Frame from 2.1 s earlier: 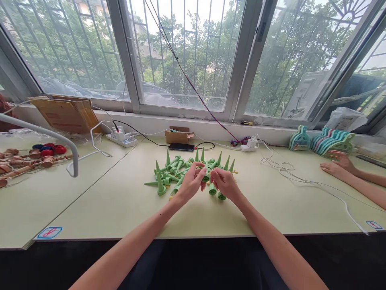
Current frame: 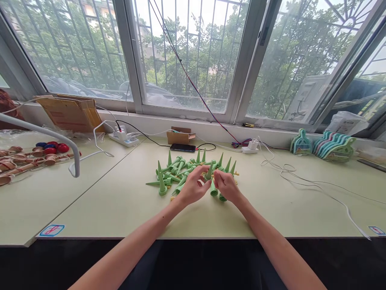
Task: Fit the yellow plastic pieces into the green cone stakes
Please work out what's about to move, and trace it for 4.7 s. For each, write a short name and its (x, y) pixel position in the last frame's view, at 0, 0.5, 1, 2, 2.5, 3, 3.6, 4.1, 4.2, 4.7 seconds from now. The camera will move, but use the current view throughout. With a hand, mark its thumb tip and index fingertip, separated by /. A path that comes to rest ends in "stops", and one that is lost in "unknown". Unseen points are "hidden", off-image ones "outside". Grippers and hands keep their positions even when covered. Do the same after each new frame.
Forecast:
left hand: (212, 181)/(213, 171) (208, 171)/(211, 168) (211, 169)/(209, 173) (213, 178)/(209, 172) (212, 180)/(212, 177) (215, 179)/(210, 170) (209, 169)/(211, 185) (213, 174)/(208, 183) (214, 176)/(208, 184) (214, 182)/(214, 176)

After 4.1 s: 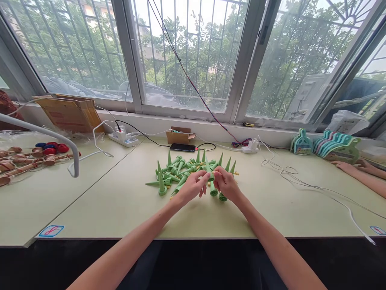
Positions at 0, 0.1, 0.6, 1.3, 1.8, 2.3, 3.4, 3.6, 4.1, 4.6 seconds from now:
green cone stake: (209, 172) (209, 171) (210, 173) (212, 174) (212, 181) (210, 173) (211, 173) (211, 176) (212, 175) (210, 171)
left hand: (213, 174)/(208, 183) (214, 176)/(208, 184) (214, 182)/(214, 176) (210, 176)/(209, 169) (213, 174)/(209, 172) (214, 179)/(211, 173) (207, 168)/(206, 182) (210, 169)/(211, 184) (213, 174)/(211, 181) (214, 180)/(214, 175)

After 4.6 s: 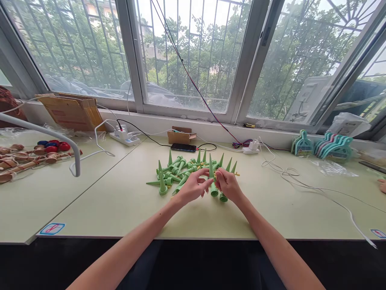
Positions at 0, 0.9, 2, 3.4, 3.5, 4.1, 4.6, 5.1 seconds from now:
green cone stake: (211, 171) (211, 173) (211, 174) (207, 179) (207, 178) (209, 174) stops
left hand: (215, 180)/(215, 175) (214, 181)/(216, 173) (208, 189)/(217, 172) (208, 184)/(207, 179) (207, 183)/(206, 181) (205, 179)/(205, 181) stops
right hand: (216, 171)/(221, 182) (215, 171)/(218, 187) (207, 182)/(216, 190) (216, 170)/(218, 179) (216, 171)/(217, 178) (214, 177)/(211, 178) (218, 183)/(207, 182) (218, 184)/(205, 186)

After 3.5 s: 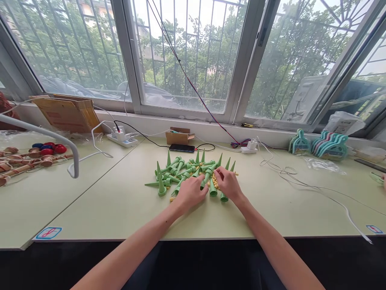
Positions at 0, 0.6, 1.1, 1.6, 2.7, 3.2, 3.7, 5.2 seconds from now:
left hand: (206, 184)/(205, 182) (204, 180)/(204, 181) (204, 181)/(204, 183) (204, 180)/(204, 183) (205, 182)/(206, 184) (206, 182)/(206, 184) (208, 184)/(209, 189) (207, 185)/(212, 179)
right hand: (215, 171)/(216, 178) (212, 177)/(210, 178) (216, 183)/(206, 182) (217, 184)/(204, 186) (217, 185)/(207, 186) (215, 184)/(206, 187) (214, 184)/(207, 188) (212, 181)/(208, 179)

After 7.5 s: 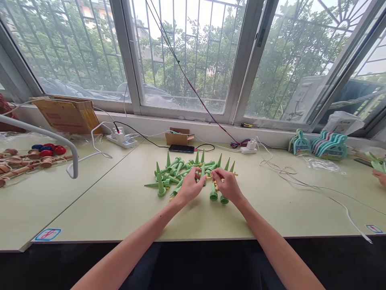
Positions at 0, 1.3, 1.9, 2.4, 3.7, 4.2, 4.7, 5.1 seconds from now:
left hand: (207, 175)/(203, 173) (210, 174)/(207, 176) (211, 174)/(208, 178) (211, 173)/(208, 178) (209, 172)/(207, 178) (209, 172)/(205, 180) stops

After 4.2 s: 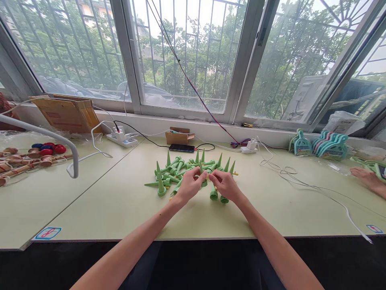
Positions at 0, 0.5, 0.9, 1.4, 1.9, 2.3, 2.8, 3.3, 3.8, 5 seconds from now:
right hand: (210, 175)/(214, 184) (209, 177)/(209, 180) (209, 175)/(214, 184) (209, 177)/(211, 181) (209, 175)/(216, 186) (209, 177)/(209, 177) (210, 175)/(216, 185) (209, 177)/(209, 179) (210, 176)/(216, 185) (212, 174)/(214, 183)

